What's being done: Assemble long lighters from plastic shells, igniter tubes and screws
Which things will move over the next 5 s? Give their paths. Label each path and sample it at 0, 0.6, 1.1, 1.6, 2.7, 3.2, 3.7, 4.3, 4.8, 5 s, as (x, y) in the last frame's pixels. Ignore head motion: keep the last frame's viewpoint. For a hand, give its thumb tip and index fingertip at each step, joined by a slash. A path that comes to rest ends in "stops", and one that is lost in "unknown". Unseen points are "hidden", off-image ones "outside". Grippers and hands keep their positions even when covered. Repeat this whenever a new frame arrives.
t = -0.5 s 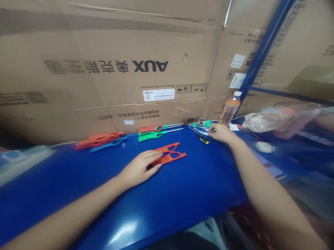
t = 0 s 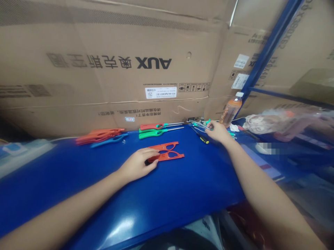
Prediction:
metal igniter tube with green collar and wires: (215, 130) (188, 139) (180, 148) (181, 150) (182, 154) (182, 156) (183, 152) (185, 152) stops
left hand: (157, 161)/(161, 157) (160, 161)/(161, 154) (157, 154)/(158, 144) (157, 158)/(162, 153) (159, 153)/(163, 150) (161, 155)/(163, 154) stops
right hand: (207, 130)/(207, 129) (184, 140)/(182, 140) (179, 151)/(180, 149) (177, 152)/(176, 152) (174, 156)/(182, 159) (174, 158)/(183, 159) (176, 154)/(179, 153) (180, 153)/(176, 155) stops

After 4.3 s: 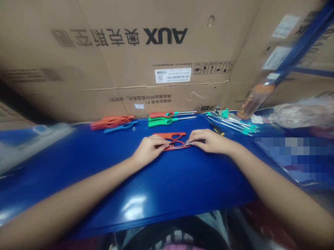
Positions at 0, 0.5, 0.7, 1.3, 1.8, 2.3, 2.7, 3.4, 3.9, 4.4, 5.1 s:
metal igniter tube with green collar and wires: (196, 142) (197, 142) (197, 142) (196, 142) (197, 144) (196, 145) (196, 146) (198, 147) (199, 147) (201, 146) (204, 145)
left hand: (169, 146)/(173, 145) (169, 146)/(173, 144) (169, 146)/(173, 144) (169, 145)/(173, 144) (169, 145)/(173, 145) (168, 146)/(173, 145) (168, 145)/(172, 145) (169, 146)/(173, 147) (170, 147)/(173, 148) (170, 149)/(174, 147) (169, 154)/(176, 148)
right hand: (191, 143)/(186, 146) (190, 145)/(187, 145) (190, 145)/(187, 145) (187, 145)/(187, 147) (187, 146)/(187, 148) (182, 149)/(182, 148) (186, 152)/(183, 151) (181, 149)/(181, 150) (182, 148)/(179, 150) (178, 148)/(174, 146) (181, 145)/(181, 147)

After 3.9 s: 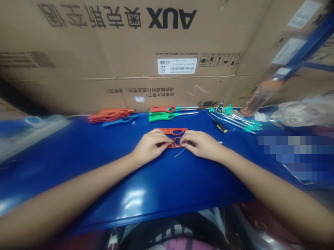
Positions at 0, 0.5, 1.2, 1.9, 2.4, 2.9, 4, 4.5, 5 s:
metal igniter tube with green collar and wires: (202, 144) (204, 143) (207, 142) (208, 143) (209, 143) (208, 142) (200, 142) stops
left hand: (172, 143)/(175, 144) (172, 145)/(176, 143) (171, 150)/(178, 144) (171, 150)/(180, 142) (172, 149)/(181, 147) (171, 149)/(180, 144) (171, 148)/(175, 141) (171, 147)/(173, 147) (173, 148)/(176, 143)
right hand: (184, 144)/(181, 146) (180, 144)/(176, 142) (183, 141)/(183, 143) (182, 141)/(185, 146) (182, 141)/(186, 145) (188, 141)/(187, 144) (183, 148)/(180, 147) stops

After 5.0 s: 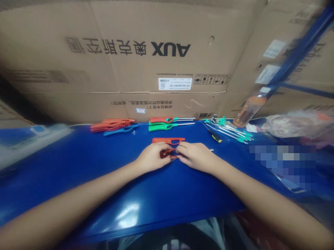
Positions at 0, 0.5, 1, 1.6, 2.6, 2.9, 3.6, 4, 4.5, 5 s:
small green plastic trigger: hidden hidden hidden hidden (195, 139) (195, 141) (190, 142) (180, 149) (178, 154) (175, 156)
right hand: (179, 156)/(179, 155) (186, 155)/(183, 156) (191, 146)/(185, 145) (222, 127)/(218, 124) (191, 140)/(191, 141) (191, 142)/(192, 141) (193, 141)/(190, 140) (185, 151)/(187, 152) (185, 155)/(185, 157) (185, 158)/(181, 160)

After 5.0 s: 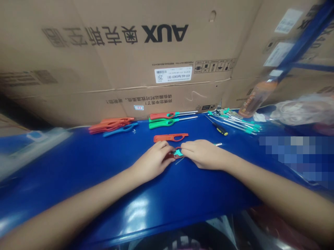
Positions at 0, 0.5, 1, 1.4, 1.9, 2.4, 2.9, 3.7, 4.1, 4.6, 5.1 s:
metal igniter tube with green collar and wires: (206, 147) (205, 148) (205, 147) (206, 147) (205, 147) (203, 147) (198, 150) (199, 148) (201, 149) (206, 149) (203, 150)
left hand: (174, 159)/(176, 154) (173, 159)/(174, 154) (174, 157)/(180, 150) (175, 156)/(180, 151) (173, 157)/(180, 146) (173, 154)/(175, 151) (172, 153)/(175, 150) (172, 151)/(176, 151) (173, 151)/(175, 156) (170, 151)/(177, 147) (170, 151)/(177, 148)
right hand: (189, 155)/(186, 157) (189, 155)/(183, 157) (186, 152)/(183, 152) (186, 153)/(185, 153) (183, 153)/(177, 140) (181, 156)/(176, 149) (190, 156)/(183, 149) (189, 150)/(189, 151) (188, 152)/(191, 151) (186, 156)/(192, 151) (185, 155)/(191, 151)

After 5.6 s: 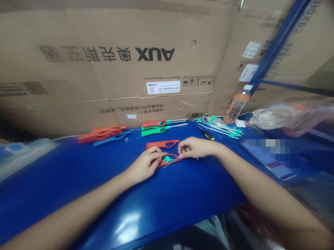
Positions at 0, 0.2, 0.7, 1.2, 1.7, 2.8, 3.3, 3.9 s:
small silver piezo igniter: hidden hidden hidden (192, 119) (157, 146) (163, 154) stops
left hand: (162, 156)/(170, 155) (161, 157)/(170, 154) (153, 167)/(160, 159) (163, 162)/(167, 153) (163, 151)/(167, 149) (159, 157)/(162, 154) stops
right hand: (178, 160)/(181, 158) (187, 129)/(188, 131) (205, 121)/(205, 123) (195, 115)/(198, 117) (163, 158)/(167, 156) (167, 156)/(170, 154) (166, 154)/(170, 156) (167, 155)/(170, 157)

